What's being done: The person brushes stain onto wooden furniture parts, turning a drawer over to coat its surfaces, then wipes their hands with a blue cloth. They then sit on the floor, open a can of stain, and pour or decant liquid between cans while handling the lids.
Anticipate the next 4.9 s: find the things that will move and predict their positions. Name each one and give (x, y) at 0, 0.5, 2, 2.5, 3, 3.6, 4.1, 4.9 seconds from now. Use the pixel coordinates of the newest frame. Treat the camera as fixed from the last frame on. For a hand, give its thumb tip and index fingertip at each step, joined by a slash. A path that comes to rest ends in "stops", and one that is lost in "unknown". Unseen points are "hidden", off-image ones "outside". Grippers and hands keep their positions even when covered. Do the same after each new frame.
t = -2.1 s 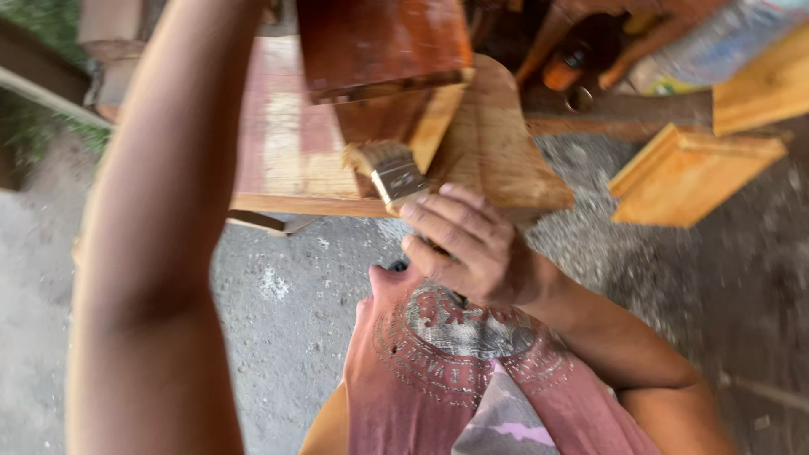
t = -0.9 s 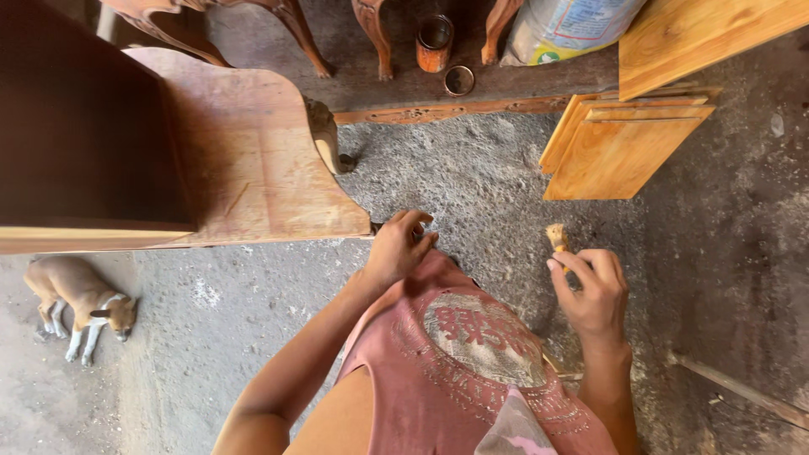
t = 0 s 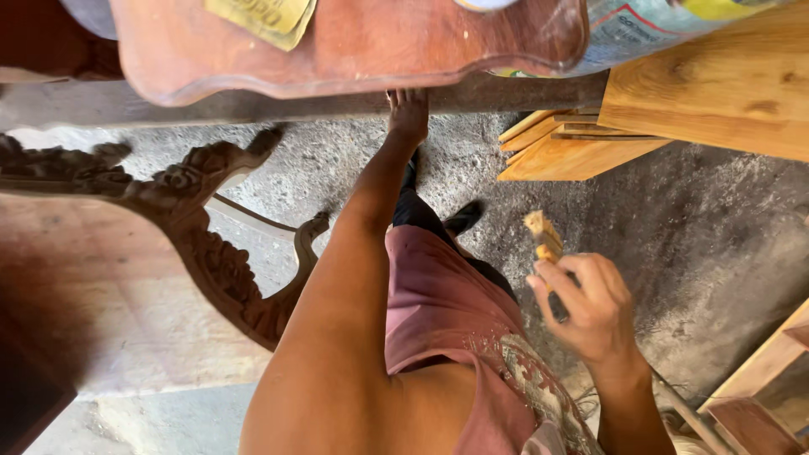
paintbrush with yellow handle: (547, 250) (537, 206) (585, 224) (580, 232) (566, 227) (587, 207) (718, 118) hidden
small orange stain can: hidden hidden hidden hidden hidden (395, 116) (349, 149) outside
round metal can lid: hidden hidden hidden hidden hidden (395, 100) (320, 143) hidden
left hand: (427, 116)/(423, 69) (432, 112)/(421, 90) (399, 61)/(379, 35) (403, 53)/(382, 17) (397, 51)/(376, 6) (409, 116)/(378, 57) (376, 193)/(263, 10) unknown
right hand: (531, 282)/(539, 265) (525, 238)/(527, 220) (570, 251)/(580, 235) (567, 259)/(576, 241) (554, 252)/(563, 235) (578, 226)/(587, 211) (715, 143)/(737, 128) unknown

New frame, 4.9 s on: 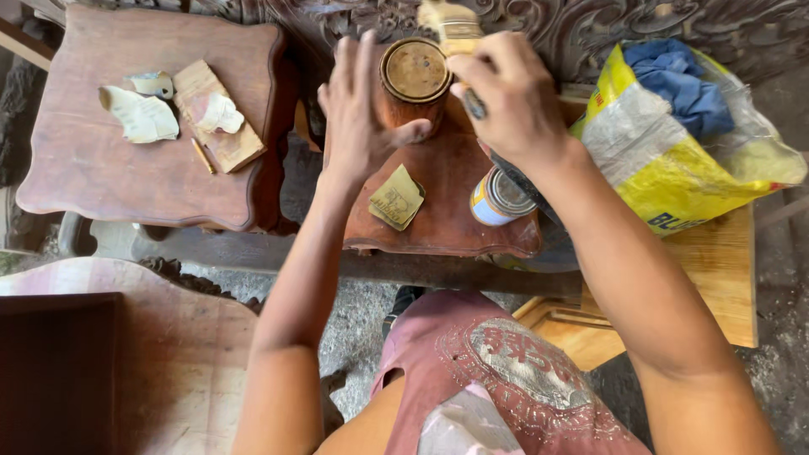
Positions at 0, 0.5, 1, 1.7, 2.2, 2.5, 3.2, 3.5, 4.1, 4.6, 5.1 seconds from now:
paintbrush with yellow handle: (460, 48) (440, 71) (440, 71) (440, 71) (440, 71) (440, 71) hidden hidden hidden hidden hidden
blue cloth: (678, 83) (678, 83) outside outside outside outside (718, 191) (718, 191) hidden hidden hidden
left hand: (417, 124)/(363, 42) (375, 211)/(378, 216) (772, 229)/(768, 178) outside outside outside (676, 285)/(666, 297) (802, 451)/outside outside outside outside
right hand: (464, 90)/(455, 71) (696, 92)/(721, 83) unknown

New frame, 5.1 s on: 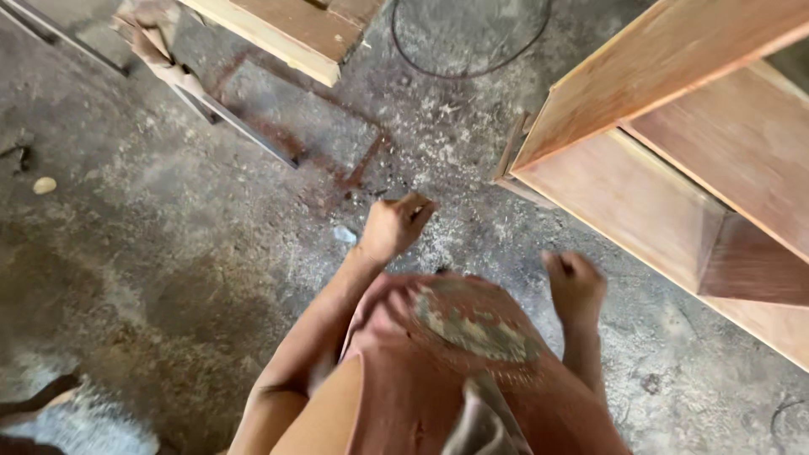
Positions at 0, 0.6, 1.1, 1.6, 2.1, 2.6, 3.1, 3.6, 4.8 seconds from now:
left hand: (433, 213)/(424, 214) outside outside outside outside outside outside outside outside
right hand: (545, 258)/(553, 262) outside outside outside outside outside outside outside outside

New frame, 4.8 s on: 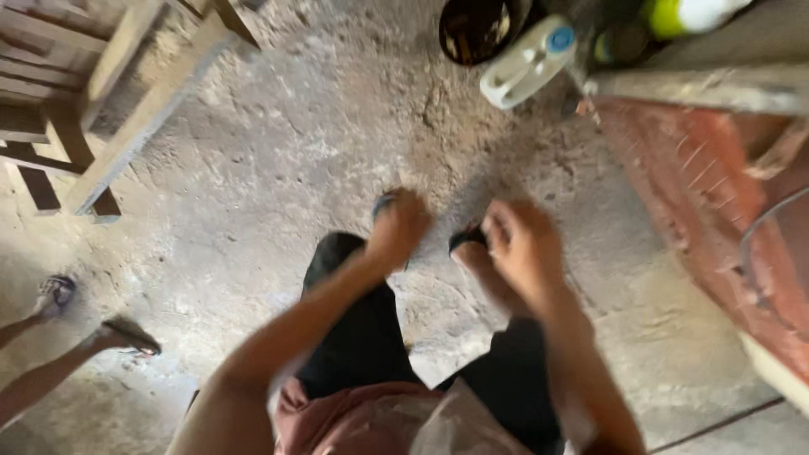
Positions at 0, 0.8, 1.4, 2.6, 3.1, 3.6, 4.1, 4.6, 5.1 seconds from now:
open round can with dark interior: (480, 28) (373, 16) outside outside stops
white plastic jug with blue cap: (527, 63) (527, 63) (527, 63) outside outside stops
cut-open rectangular tin with yellow bottom: hidden hidden hidden hidden outside outside outside (550, 41) (526, 112)
stained stirring stick: hidden hidden hidden hidden hidden hidden (672, 43) (516, 106) (526, 110)
left hand: (438, 213)/(427, 191) (337, 6)/(346, 8) outside outside outside unknown
right hand: (490, 229)/(496, 215) (534, 158)/(550, 123) (524, 170)/(536, 141) (737, 126)/(792, 141) (795, 33)/outside (786, 40)/outside outside (514, 117)/(537, 108) (548, 98)/(568, 105)

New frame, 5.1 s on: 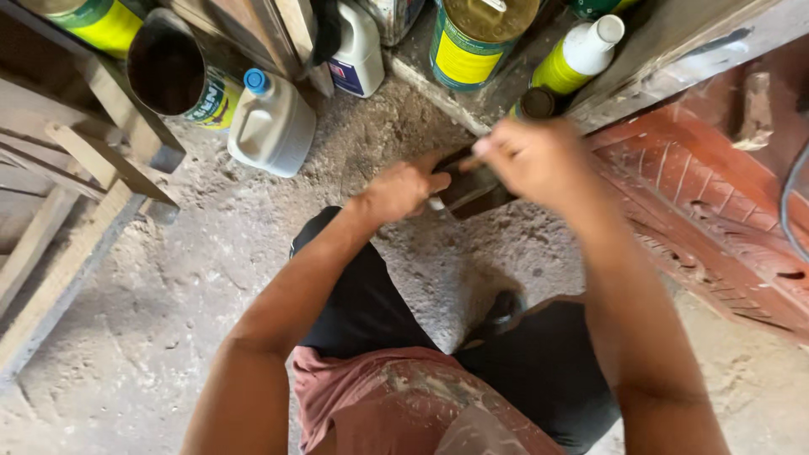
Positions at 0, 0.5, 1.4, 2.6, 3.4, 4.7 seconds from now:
cut-open rectangular tin with yellow bottom: (470, 183) (476, 184) (468, 142) (406, 142) (406, 118) (365, 106)
stained stirring stick: (469, 164) hidden hidden (535, 81) (462, 104) (444, 128)
left hand: (419, 198)/(438, 179) (477, 222)/(412, 191) (477, 190)/(420, 144) (379, 155)/(411, 148) (373, 143)/(400, 127) (361, 136)/(393, 123)
right hand: (486, 143)/(509, 145) (480, 181)/(497, 177) (480, 148)/(493, 156) (533, 130)/(540, 130) (522, 142)/(521, 157) (538, 125)/(533, 142)

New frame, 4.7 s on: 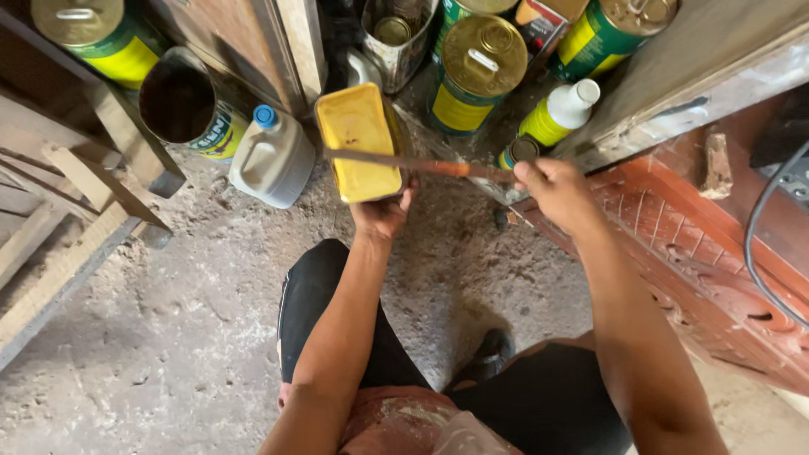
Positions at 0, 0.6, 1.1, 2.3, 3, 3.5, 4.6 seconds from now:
cut-open rectangular tin with yellow bottom: (363, 143) (367, 145) (436, 167) (454, 203) stops
stained stirring stick: (436, 167) (443, 140) (519, 143) (436, 223) stops
green and yellow can with gold top: (477, 72) (477, 72) (477, 72) (477, 72) (484, 69) (455, 61) (467, 64)
left hand: (357, 170)/(388, 160) (361, 173)/(391, 162) (433, 212)/(384, 171) (426, 174)/(395, 140) (480, 107)/(513, 70) (430, 77)/(460, 66) unknown
right hand: (524, 168)/(519, 183) (539, 154)/(533, 168) (605, 135)/(606, 164) (753, 61)/outside (726, 79)/(801, 106) (728, 91)/outside (720, 84)/outside

